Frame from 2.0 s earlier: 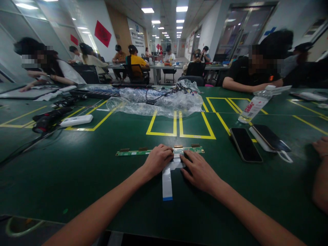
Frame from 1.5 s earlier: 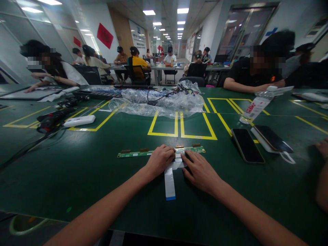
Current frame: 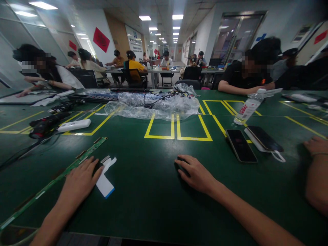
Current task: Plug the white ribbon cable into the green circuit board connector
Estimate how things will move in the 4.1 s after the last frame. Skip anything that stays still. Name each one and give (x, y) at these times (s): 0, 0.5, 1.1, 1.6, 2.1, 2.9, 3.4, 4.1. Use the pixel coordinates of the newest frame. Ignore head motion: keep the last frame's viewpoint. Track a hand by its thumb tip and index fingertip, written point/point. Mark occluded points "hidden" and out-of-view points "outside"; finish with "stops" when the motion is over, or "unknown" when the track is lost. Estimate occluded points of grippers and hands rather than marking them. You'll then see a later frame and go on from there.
long green circuit board: (66, 172) (66, 172) (66, 172) (66, 172) (63, 171) (142, 156) (144, 158) (141, 160)
white ribbon cable with blue tip: (103, 180) (164, 182) stops
left hand: (102, 168)/(98, 160) (168, 166)/(171, 158) (168, 165)/(171, 157) (167, 165)/(170, 157) (95, 160)/(88, 156) (163, 166)/(166, 155) (168, 161)/(171, 160) (167, 161)/(168, 161)

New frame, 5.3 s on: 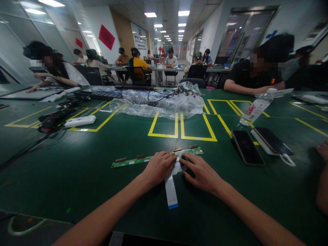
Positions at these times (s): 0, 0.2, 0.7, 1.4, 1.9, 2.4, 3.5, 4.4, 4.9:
long green circuit board: (150, 159) (149, 160) (86, 166) (73, 168) (73, 168) (73, 168) (73, 168) (157, 153) (154, 153)
white ribbon cable with blue tip: (170, 184) (168, 186) (104, 173) (129, 177) (173, 183) (172, 183) (173, 182) (174, 183) (168, 181)
left hand: (174, 164)/(178, 157) (171, 170)/(173, 158) (101, 166)/(99, 158) (131, 165)/(134, 155) (177, 169)/(180, 159) (176, 169)/(179, 158) (98, 166)/(94, 160) (175, 161)/(179, 158) (173, 159)/(175, 158)

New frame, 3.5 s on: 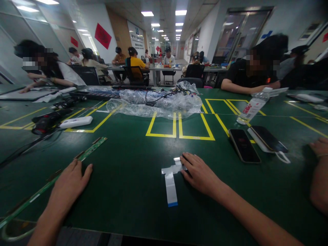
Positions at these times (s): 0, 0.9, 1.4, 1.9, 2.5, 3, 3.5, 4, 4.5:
long green circuit board: (66, 171) (153, 153) (149, 154) stops
white ribbon cable with blue tip: (170, 182) (171, 183) (165, 181) stops
left hand: (93, 168)/(89, 161) (172, 161)/(176, 157) (170, 158)/(172, 158) stops

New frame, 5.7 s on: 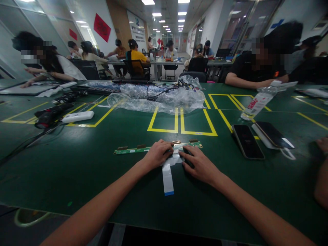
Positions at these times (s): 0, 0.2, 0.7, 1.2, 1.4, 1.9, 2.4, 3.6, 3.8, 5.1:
long green circuit board: (151, 149) (150, 149) (150, 149) (151, 148) (149, 150) (99, 158) (73, 159) (75, 158) (75, 158) (90, 158)
white ribbon cable with blue tip: (167, 174) (167, 174) (167, 173) (167, 172) (161, 177) (110, 179) (89, 176) (172, 169) stops
left hand: (172, 152)/(173, 153) (171, 152)/(173, 154) (171, 152)/(173, 153) (172, 154)/(177, 151) (170, 160)/(173, 155) (114, 164)/(114, 155) (89, 164)/(83, 155) (177, 153)/(179, 147) (177, 153)/(179, 148) (113, 167)/(110, 153)
right hand: (184, 163)/(179, 152) (184, 164)/(178, 153) (184, 164)/(179, 153) (190, 157)/(186, 154) (190, 157)/(187, 155) (191, 158)/(186, 156) (189, 158)/(184, 156) (187, 162)/(183, 151) stops

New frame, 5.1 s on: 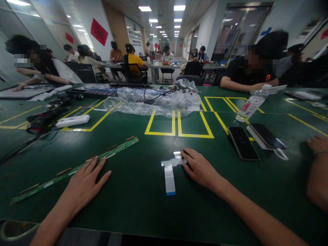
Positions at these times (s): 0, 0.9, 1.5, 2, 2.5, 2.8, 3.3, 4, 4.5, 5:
long green circuit board: (85, 165) (149, 151) (148, 152) (149, 153) (149, 153) (149, 152) (148, 153) (135, 171) (94, 169) (63, 169)
white ribbon cable with blue tip: (169, 174) (170, 178) (165, 176) (166, 176) (165, 175) (166, 175) (165, 176) (157, 190) (121, 180) (93, 173)
left hand: (108, 173)/(106, 159) (172, 156)/(172, 154) (170, 155)/(172, 155) (171, 155)/(171, 156) (171, 154)/(170, 156) (171, 155)/(172, 155) (170, 156)/(172, 156) (159, 170)/(162, 158) unknown
right hand: (184, 165)/(180, 153) (181, 167)/(178, 154) (180, 168)/(177, 154) (180, 168)/(177, 154) (179, 167)/(177, 153) (180, 166)/(177, 153) (181, 167)/(177, 155) (182, 171)/(175, 158) stops

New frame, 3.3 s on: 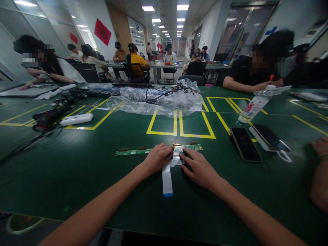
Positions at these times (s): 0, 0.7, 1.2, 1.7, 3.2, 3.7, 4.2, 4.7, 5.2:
long green circuit board: (151, 151) (139, 168) (98, 166) (69, 165) (76, 162) (75, 163) (106, 158) (148, 152) (159, 149)
white ribbon cable with blue tip: (167, 175) (158, 188) (123, 178) (96, 170) (171, 172) (171, 172) (171, 172) (172, 179) (169, 176)
left hand: (172, 155)/(174, 155) (161, 169)/(164, 157) unknown

